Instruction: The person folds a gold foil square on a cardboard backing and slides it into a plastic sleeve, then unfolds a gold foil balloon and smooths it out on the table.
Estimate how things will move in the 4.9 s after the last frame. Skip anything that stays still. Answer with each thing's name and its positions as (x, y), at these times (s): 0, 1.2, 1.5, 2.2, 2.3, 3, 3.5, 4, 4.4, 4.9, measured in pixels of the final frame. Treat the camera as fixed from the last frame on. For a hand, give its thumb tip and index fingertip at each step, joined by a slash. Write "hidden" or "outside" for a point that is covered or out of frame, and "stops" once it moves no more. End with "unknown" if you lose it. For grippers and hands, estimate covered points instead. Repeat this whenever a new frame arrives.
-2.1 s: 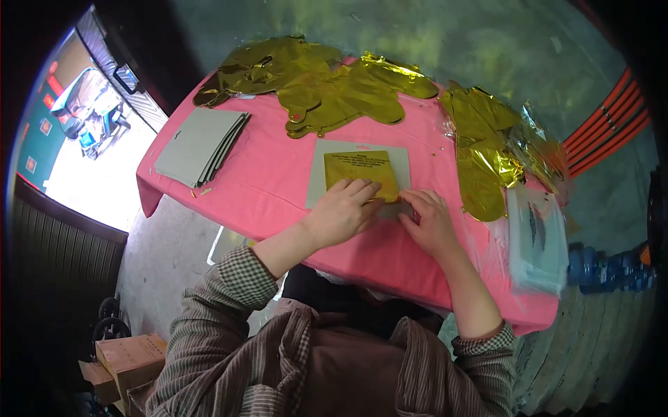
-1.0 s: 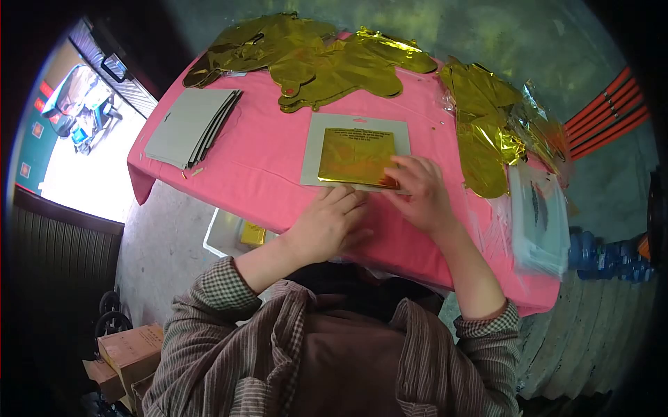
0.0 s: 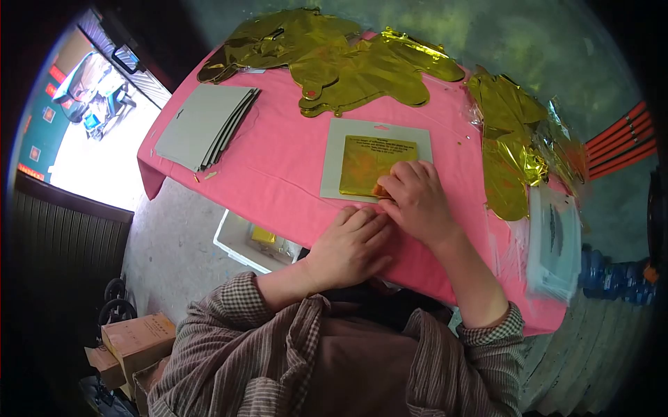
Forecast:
folded gold foil on cardboard backing in clear sleeve: (377, 163) (381, 167) (384, 170) (386, 169) stops
left hand: (385, 260)/(390, 228) (386, 268)/(394, 236) (379, 262)/(388, 243) (368, 196)/(376, 179) (369, 197)/(376, 178) (358, 193)/(376, 179) (361, 199)/(379, 178) (357, 198)/(377, 178) (357, 197)/(377, 182) (369, 216)/(377, 201)
right hand: (386, 200)/(386, 186) (405, 201)/(412, 186) (425, 191)/(429, 179) (414, 228)/(419, 219) (393, 230)/(396, 219) (367, 220)/(372, 216) (369, 229)/(371, 223) (567, 274)/(565, 272) (473, 234)/(473, 228) (442, 225)/(442, 218)

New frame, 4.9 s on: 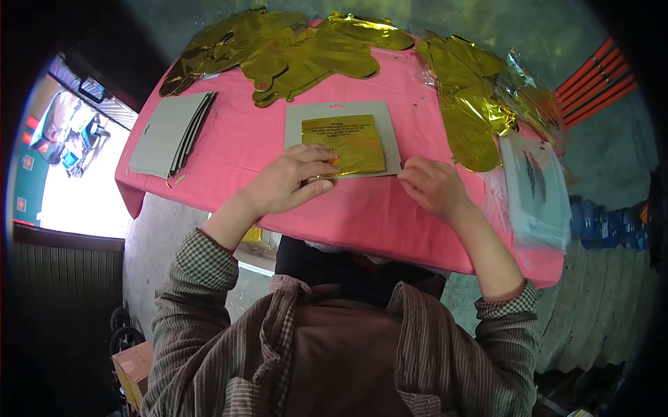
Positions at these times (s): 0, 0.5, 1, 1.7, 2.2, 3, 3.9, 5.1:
folded gold foil on cardboard backing in clear sleeve: (341, 141) (340, 140) (336, 138) (338, 139) (360, 114) (329, 97) (238, 240) hidden
left hand: (328, 186)/(334, 171) (326, 181)/(330, 171) (323, 172)/(325, 164) (318, 169)/(310, 137) (325, 149)/(308, 113) (311, 141)/(317, 134) (231, 247)/(232, 251) (265, 77)/(260, 78)
right hand: (406, 184)/(404, 177) (403, 156)/(403, 160) (399, 153)/(402, 158) (387, 143)/(404, 140) (395, 139)/(395, 136) (370, 143)/(369, 144) (381, 144)/(375, 147) (328, 170)/(323, 155)

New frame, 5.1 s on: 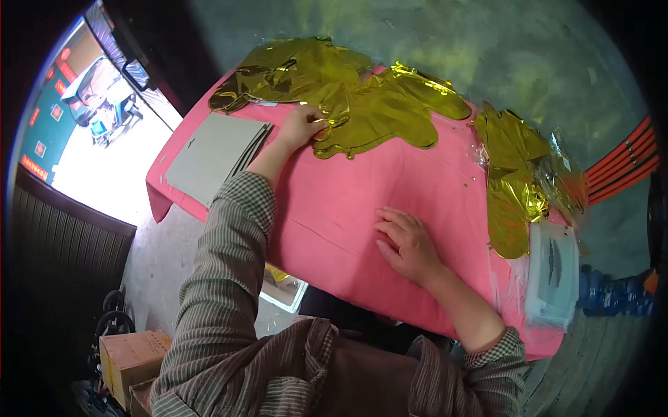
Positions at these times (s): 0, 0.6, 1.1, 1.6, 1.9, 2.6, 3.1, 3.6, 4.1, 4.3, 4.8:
gold foil letter A balloon: (318, 83) (323, 84) (330, 81) (322, 80) (324, 75) (247, 50) (253, 88) (260, 90) (310, 80) (311, 80) (309, 103)
left hand: (326, 122)/(321, 121) (314, 107)/(312, 111) (315, 117)/(313, 107) (315, 106)/(305, 114) (310, 98)/(308, 101) outside (303, 161)/(305, 155) (275, 102)/(277, 87) (303, 84)/(303, 73) (299, 83)/(298, 72) (291, 58)/(288, 52)
right hand: (381, 242)/(379, 227) (380, 241)/(378, 228) (380, 241)/(379, 227) (357, 161)/(358, 146) (322, 134)/(328, 116) (320, 136)/(328, 117) (300, 116)/(294, 128) (274, 104)/(268, 104) (394, 96)/(388, 101) (405, 97)/(399, 100) (380, 143)/(371, 145)

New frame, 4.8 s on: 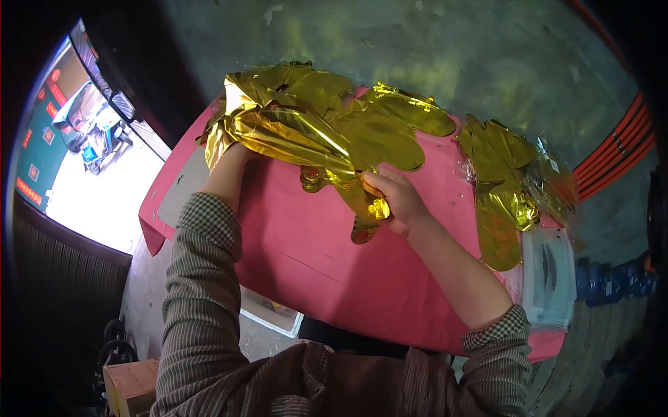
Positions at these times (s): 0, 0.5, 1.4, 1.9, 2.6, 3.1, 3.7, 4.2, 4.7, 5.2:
gold foil letter A balloon: (292, 136) (324, 161) (384, 228) (387, 237) (387, 237) (395, 249) (394, 249) (393, 250) (399, 255) (399, 255)
narrow gold foil letter balloon: hidden hidden hidden hidden hidden (371, 144) (369, 142) (379, 133) (397, 127) (403, 134)
left hand: (272, 88)/(269, 81) (267, 83)/(257, 66) (318, 146)/(321, 133) (333, 206)/(337, 190) (335, 207)/(338, 192) (351, 216)/(353, 201) (355, 178)/(354, 170) (359, 139)/(353, 139) (382, 149)/(374, 146) (329, 176)/(334, 167)
right hand: (365, 173)/(356, 176) (415, 214)/(405, 215) (497, 259)/(500, 250) (540, 196)/(545, 185) (542, 207)/(544, 203) (503, 206)/(508, 185) unknown

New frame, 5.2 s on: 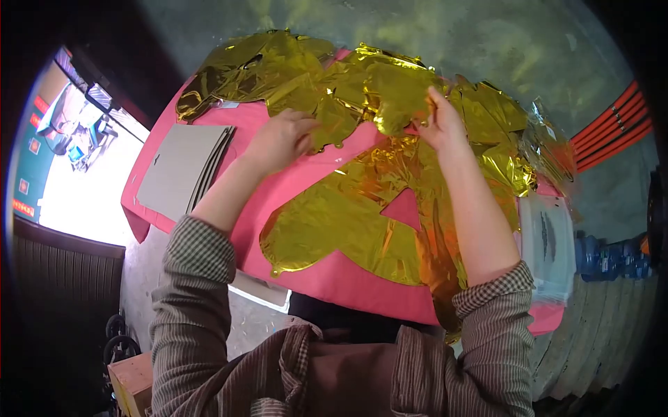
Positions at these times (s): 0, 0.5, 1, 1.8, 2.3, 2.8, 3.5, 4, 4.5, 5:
gold foil letter A balloon: (384, 217) (384, 217) (355, 254) (468, 280) (487, 307) stops
narrow gold foil letter balloon: (386, 92) (446, 144) (409, 235) (387, 247) (388, 242) (382, 233) (381, 243) (375, 236) (370, 228) (365, 221)
left hand: (307, 139)/(312, 129) (285, 160)/(295, 148) (332, 268)/(334, 243) (338, 269)/(341, 241) (336, 265)/(341, 242) (337, 265)/(341, 241) (338, 267)/(336, 226) (325, 272)/(318, 232) (327, 251)/(326, 227) (350, 168)/(353, 145)
right hand: (429, 82)/(424, 89) (492, 156)/(477, 148) (439, 258)/(427, 246) (391, 323)/(392, 337) (427, 247)/(429, 234) (395, 222)/(401, 184) (391, 241)/(409, 201) (386, 230)/(406, 189) (385, 216)/(402, 174) (391, 202)/(407, 161)

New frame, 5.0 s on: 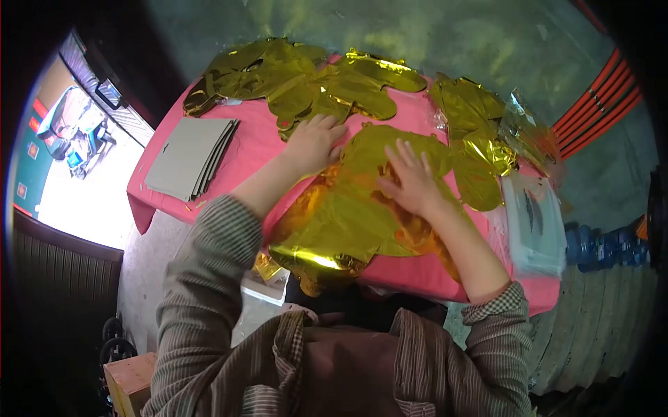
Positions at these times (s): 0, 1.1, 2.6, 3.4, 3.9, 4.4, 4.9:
left hand: (342, 150)/(344, 130) (314, 205)/(323, 177) (382, 207)/(393, 197) (294, 216)/(300, 193) (295, 213)/(301, 191) unknown
right hand: (379, 178)/(392, 143) (380, 186)/(380, 154) (397, 172)/(374, 168) (369, 227)/(368, 185) (387, 229)/(380, 186) (394, 237)/(385, 191) (381, 235)/(373, 191)

